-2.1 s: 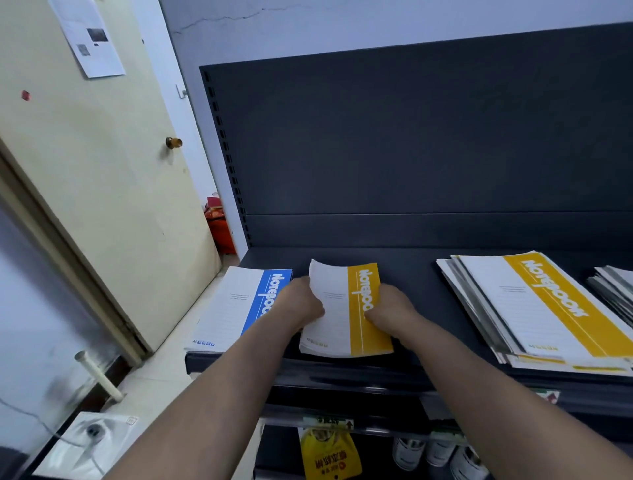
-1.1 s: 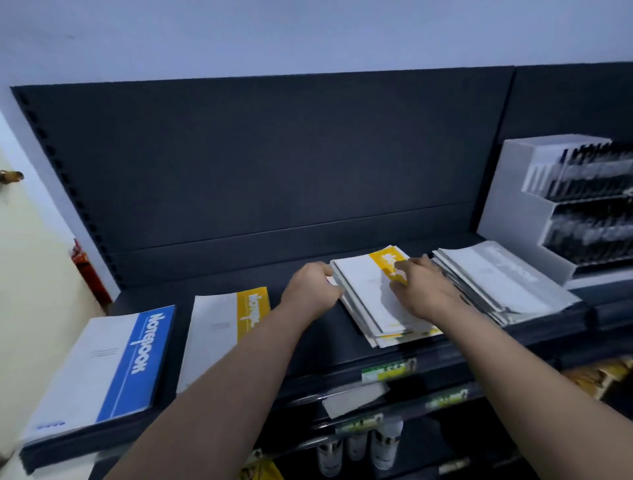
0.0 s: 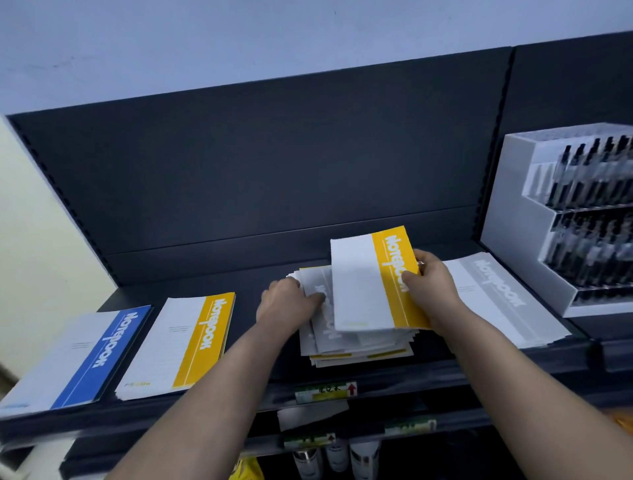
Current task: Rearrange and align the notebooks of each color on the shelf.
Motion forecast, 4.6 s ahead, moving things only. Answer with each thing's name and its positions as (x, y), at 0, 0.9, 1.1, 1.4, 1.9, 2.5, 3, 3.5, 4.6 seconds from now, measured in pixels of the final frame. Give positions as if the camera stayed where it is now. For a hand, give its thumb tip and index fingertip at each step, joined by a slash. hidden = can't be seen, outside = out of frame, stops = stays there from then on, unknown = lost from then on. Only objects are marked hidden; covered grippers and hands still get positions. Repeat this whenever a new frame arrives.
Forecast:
yellow-striped notebook: (376, 281) (213, 308) (191, 323) (194, 340) (181, 340) stops
thin bunch of grey-striped notebooks: (324, 312) (324, 312) (324, 312) (324, 312) (324, 312) (316, 303) (298, 296) (323, 284) (512, 296)
left hand: (318, 291)/(300, 290) (169, 315)/(180, 305) (141, 327)/(157, 324) (144, 332)/(158, 322) (251, 296)/(252, 284) (316, 301)/(303, 302) (279, 292)/(282, 284) (298, 277)/(298, 277) (413, 274)/(390, 262)
right hand: (406, 271)/(407, 251) (264, 302)/(261, 282) (236, 311)/(232, 291) (217, 344)/(221, 337) (298, 289)/(294, 270) (340, 313)/(352, 301) (366, 288)/(369, 265) (365, 281)/(362, 265) (456, 283)/(452, 265)

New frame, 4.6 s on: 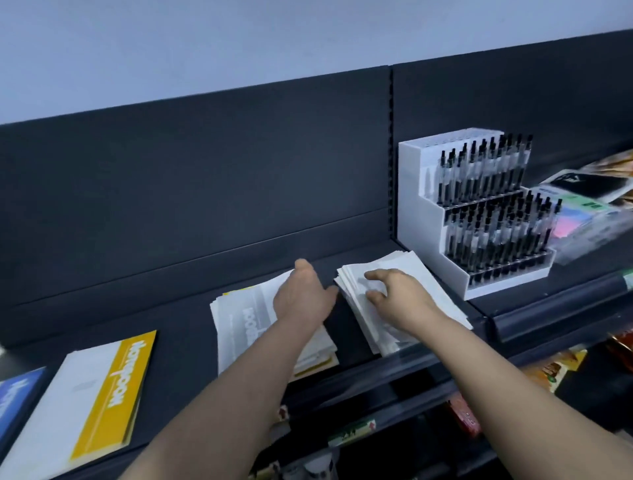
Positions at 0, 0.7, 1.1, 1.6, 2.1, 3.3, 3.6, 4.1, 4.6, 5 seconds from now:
thin bunch of grey-striped notebooks: (259, 322) (234, 336) (246, 307) (324, 289) (398, 298) (429, 290) hidden hidden hidden hidden
grey-striped notebooks: hidden hidden (272, 358) (272, 358) (272, 358) (335, 296) (410, 297) (414, 303) stops
stack of yellow-striped notebooks: hidden hidden hidden hidden hidden (256, 320) (256, 320) (266, 324) (265, 323) (269, 299)
left hand: (331, 283)/(309, 275) (195, 342)/(191, 345) (215, 302)/(211, 305) (291, 292)/(290, 285) (346, 297)/(334, 294) (308, 286)/(311, 287) (390, 294)/(369, 281) (219, 327)/(226, 322) (243, 310)/(238, 315) (240, 302)/(236, 292)
right hand: (369, 287)/(366, 269) (285, 306)/(286, 286) (284, 297)/(300, 283) (372, 279)/(361, 274) (398, 287)/(394, 279) (369, 290)/(370, 258) (432, 282)/(429, 264) (310, 314)/(306, 297) (304, 327)/(304, 313) (306, 304)/(308, 274)

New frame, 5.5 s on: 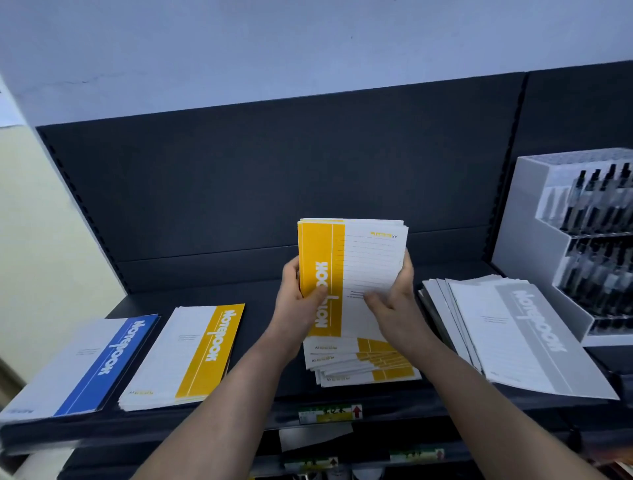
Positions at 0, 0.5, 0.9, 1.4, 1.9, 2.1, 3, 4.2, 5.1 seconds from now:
stack of yellow-striped notebooks: (351, 277) (352, 277) (327, 305) (194, 340) (179, 343) (178, 346) stops
stack of yellow-striped notebooks: (361, 358) (361, 358) (361, 358) (361, 358) (361, 358) (361, 358) (361, 358) (332, 323) (353, 318)
left hand: (325, 282)/(311, 257) (323, 280)/(318, 263) (304, 299)/(300, 286) (177, 335)/(175, 305) (172, 330)/(165, 301) (171, 334)/(166, 314) (174, 341)/(161, 331) (311, 316)/(314, 320) (339, 317)/(333, 317)
right hand: (366, 293)/(398, 244) (382, 286)/(385, 254) (348, 296)/(374, 256) (221, 329)/(238, 300) (205, 336)/(226, 309) (202, 337)/(221, 317) (207, 342)/(217, 332) (372, 330)/(389, 315) (365, 316)/(378, 317)

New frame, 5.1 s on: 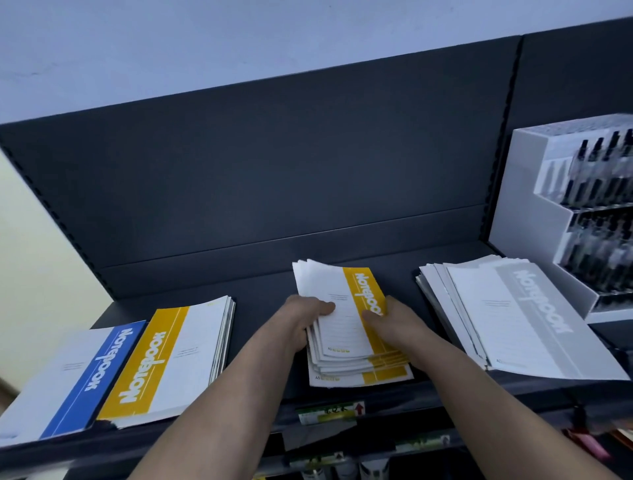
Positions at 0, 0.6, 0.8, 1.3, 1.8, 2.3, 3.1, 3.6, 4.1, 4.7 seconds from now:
grey-striped notebooks: (526, 317) (526, 317) (526, 317) (526, 317) (526, 317) (526, 317) (526, 317) (526, 317) (526, 317) (499, 315)
stack of yellow-striped notebooks: (348, 317) (329, 280) (331, 281) (334, 284) (330, 289) (324, 287) (292, 338) (292, 339) (294, 344) (281, 339)
left hand: (336, 311)/(329, 311) (317, 288)/(291, 252) (322, 295)/(292, 255) (319, 308)/(292, 267) (307, 293)/(271, 252) (305, 309)/(268, 264) (268, 339)/(257, 331) (267, 332)/(257, 312) (296, 310)/(293, 289) (449, 304)/(447, 320)
right hand: (362, 308)/(376, 307) (337, 286)/(374, 237) (334, 296)/(382, 244) (334, 301)/(365, 254) (344, 294)/(375, 236) (351, 307)/(364, 251) (315, 330)/(330, 294) (309, 327)/(310, 304) (327, 319)/(327, 291) (541, 320)/(542, 305)

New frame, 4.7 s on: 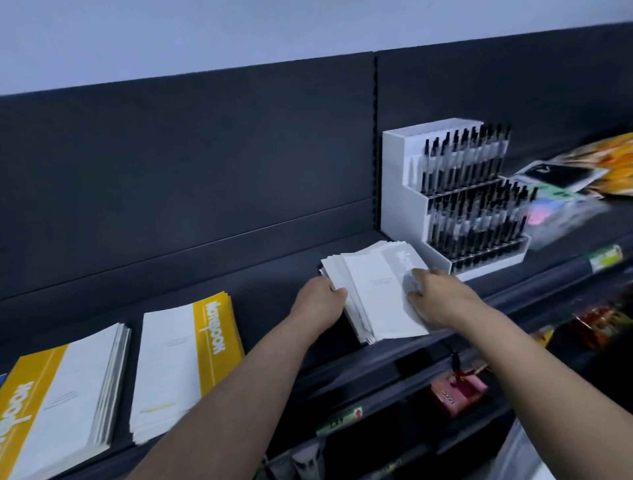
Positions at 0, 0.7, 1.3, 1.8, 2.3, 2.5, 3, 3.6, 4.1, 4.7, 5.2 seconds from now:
grey-striped notebooks: (388, 292) (390, 283) (375, 247) (386, 233) (336, 231) (277, 264) (289, 316) (299, 318) (286, 305) stops
stack of grey-striped notebooks: hidden hidden (391, 297) (391, 297) (391, 297) (391, 297) (391, 297) (391, 297) (381, 277) (391, 264) (395, 211)
left hand: (340, 290)/(339, 305) (367, 287)/(349, 280) (337, 262)/(331, 242) (349, 250)/(346, 217) (307, 261)/(294, 217) (248, 283)/(207, 232) (262, 322)/(260, 312) (271, 311)/(272, 297) (358, 298)/(352, 293) (358, 288)/(349, 274) (347, 257)/(343, 215)
right hand: (412, 290)/(414, 277) (414, 282)/(409, 265) (407, 265)/(412, 214) (407, 246)/(436, 195) (379, 251)/(392, 185) (318, 264)/(314, 216) (316, 308)/(322, 271) (320, 287)/(308, 267) (385, 289)/(406, 257) (387, 286)/(414, 245) (412, 253)/(447, 195)

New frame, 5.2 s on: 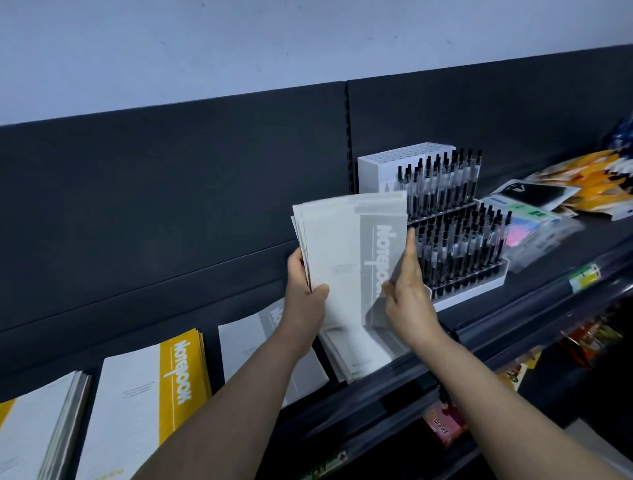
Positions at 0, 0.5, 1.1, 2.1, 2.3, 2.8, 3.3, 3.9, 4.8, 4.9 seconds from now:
stack of grey-striped notebooks: (353, 260) (354, 280) (311, 282) (250, 370) (250, 370) (262, 349) stops
stack of grey-striped notebooks: (364, 349) (364, 349) (364, 349) (364, 349) (364, 349) (364, 349) (366, 329) (371, 315) (358, 267) (357, 266)
left hand: (322, 291)/(316, 247) (324, 297)/(314, 264) (292, 290)/(262, 237) (238, 357)/(224, 348) (231, 357)/(219, 352) (287, 313)/(281, 303) (341, 315)/(332, 312) (344, 317)/(343, 310) (326, 298)/(306, 246) (322, 298)/(308, 244)
right hand: (389, 284)/(420, 225) (384, 307)/(402, 252) (361, 287)/(382, 229) (303, 331)/(305, 335) (299, 334)/(303, 339) (337, 308)/(330, 288) (378, 331)/(390, 299) (385, 332)/(404, 288) (391, 302)/(417, 251) (391, 299)/(415, 247)

